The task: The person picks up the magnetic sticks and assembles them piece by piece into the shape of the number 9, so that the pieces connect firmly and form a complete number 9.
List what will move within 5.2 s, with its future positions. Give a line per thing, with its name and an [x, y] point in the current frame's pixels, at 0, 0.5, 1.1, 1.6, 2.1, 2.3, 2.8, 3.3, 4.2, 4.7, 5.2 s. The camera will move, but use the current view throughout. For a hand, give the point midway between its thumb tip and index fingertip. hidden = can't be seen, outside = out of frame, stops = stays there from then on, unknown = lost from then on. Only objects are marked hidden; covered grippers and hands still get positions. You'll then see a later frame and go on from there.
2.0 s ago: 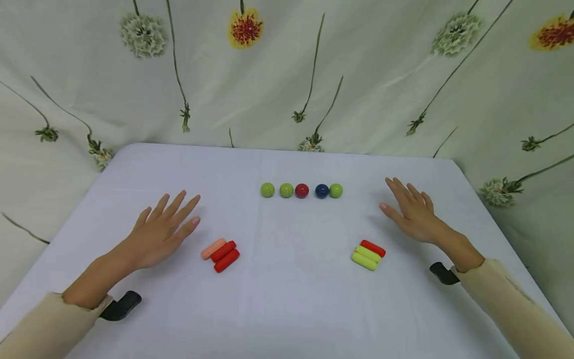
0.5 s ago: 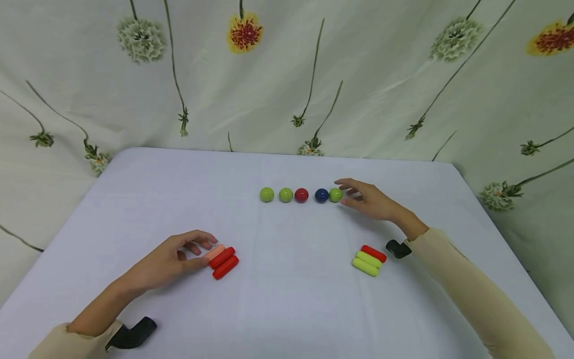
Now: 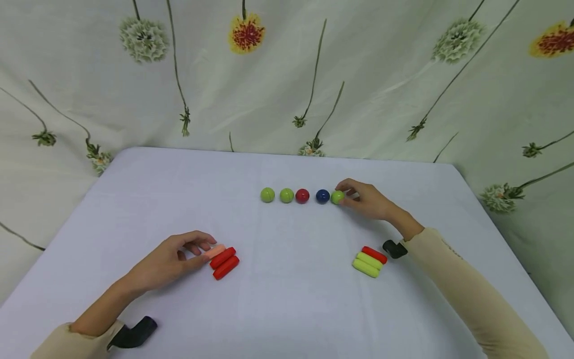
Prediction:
green ball: [337, 197] [343, 199] [336, 218] [334, 231] [334, 232] [333, 234] stops
pink magnetic stick: [214, 251] [214, 249] [214, 249] [213, 246] [228, 228] [250, 225] [293, 228] [307, 234] stops
left hand: [203, 251] [202, 249] [201, 250] [201, 247] [217, 228] [238, 226] [280, 228] [295, 234] [297, 235] [288, 226] [260, 193]
right hand: [326, 195] [329, 197] [323, 220] [317, 234] stops

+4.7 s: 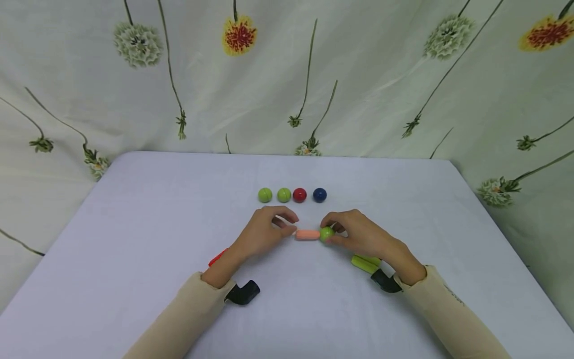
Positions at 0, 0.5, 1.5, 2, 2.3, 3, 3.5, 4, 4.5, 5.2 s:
green ball: [265, 195] [265, 195] [265, 194] [263, 198] [264, 203] [279, 224] [283, 232] stops
left hand: [285, 225] [257, 193] [256, 194] [255, 197] [257, 202] [271, 223] [277, 231] [279, 233] [279, 233] [275, 228]

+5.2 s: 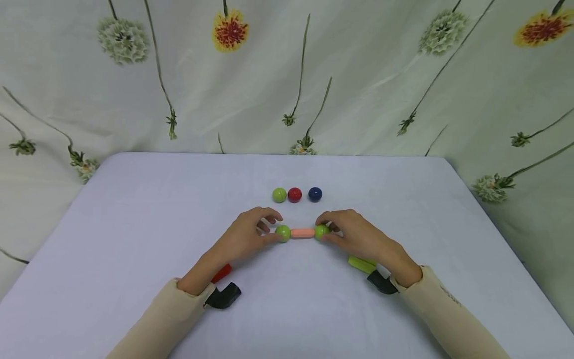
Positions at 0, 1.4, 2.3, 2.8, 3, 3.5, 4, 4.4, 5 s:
red magnetic stick: [215, 262] [215, 262] [218, 247] [241, 243] [250, 243] [268, 250] [275, 253] stops
left hand: [270, 230] [210, 255] [216, 246] [238, 240] [246, 241] [262, 241] [268, 238] stops

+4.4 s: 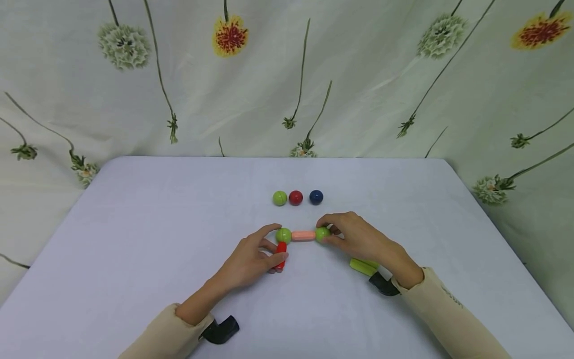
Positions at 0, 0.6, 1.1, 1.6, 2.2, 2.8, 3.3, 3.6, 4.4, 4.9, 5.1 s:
right hand: [309, 235] [309, 234] [310, 231] [315, 205] [306, 194] [303, 194] stops

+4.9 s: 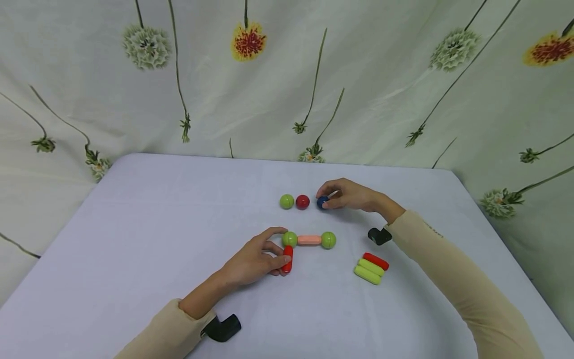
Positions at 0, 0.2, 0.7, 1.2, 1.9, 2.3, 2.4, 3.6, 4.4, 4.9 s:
dark blue ball: [323, 202] [323, 202] [327, 200] [329, 202] [326, 208] [322, 223] [321, 227] [305, 271] [295, 280] [291, 281]
right hand: [309, 202] [309, 201] [313, 200] [316, 201] [313, 209] [309, 224] [307, 228] [291, 273] [281, 282] [279, 281]

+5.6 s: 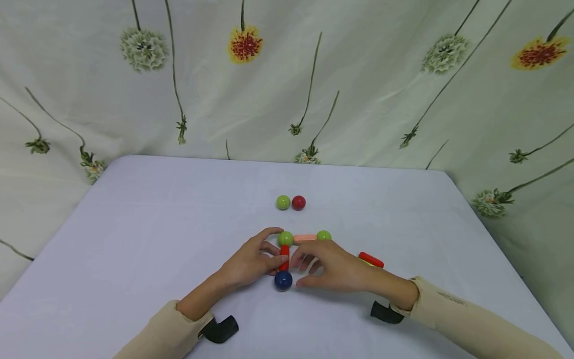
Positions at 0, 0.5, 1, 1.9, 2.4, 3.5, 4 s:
right hand: [284, 276] [302, 275] [321, 271] [346, 270] [349, 273] [344, 273] [335, 272]

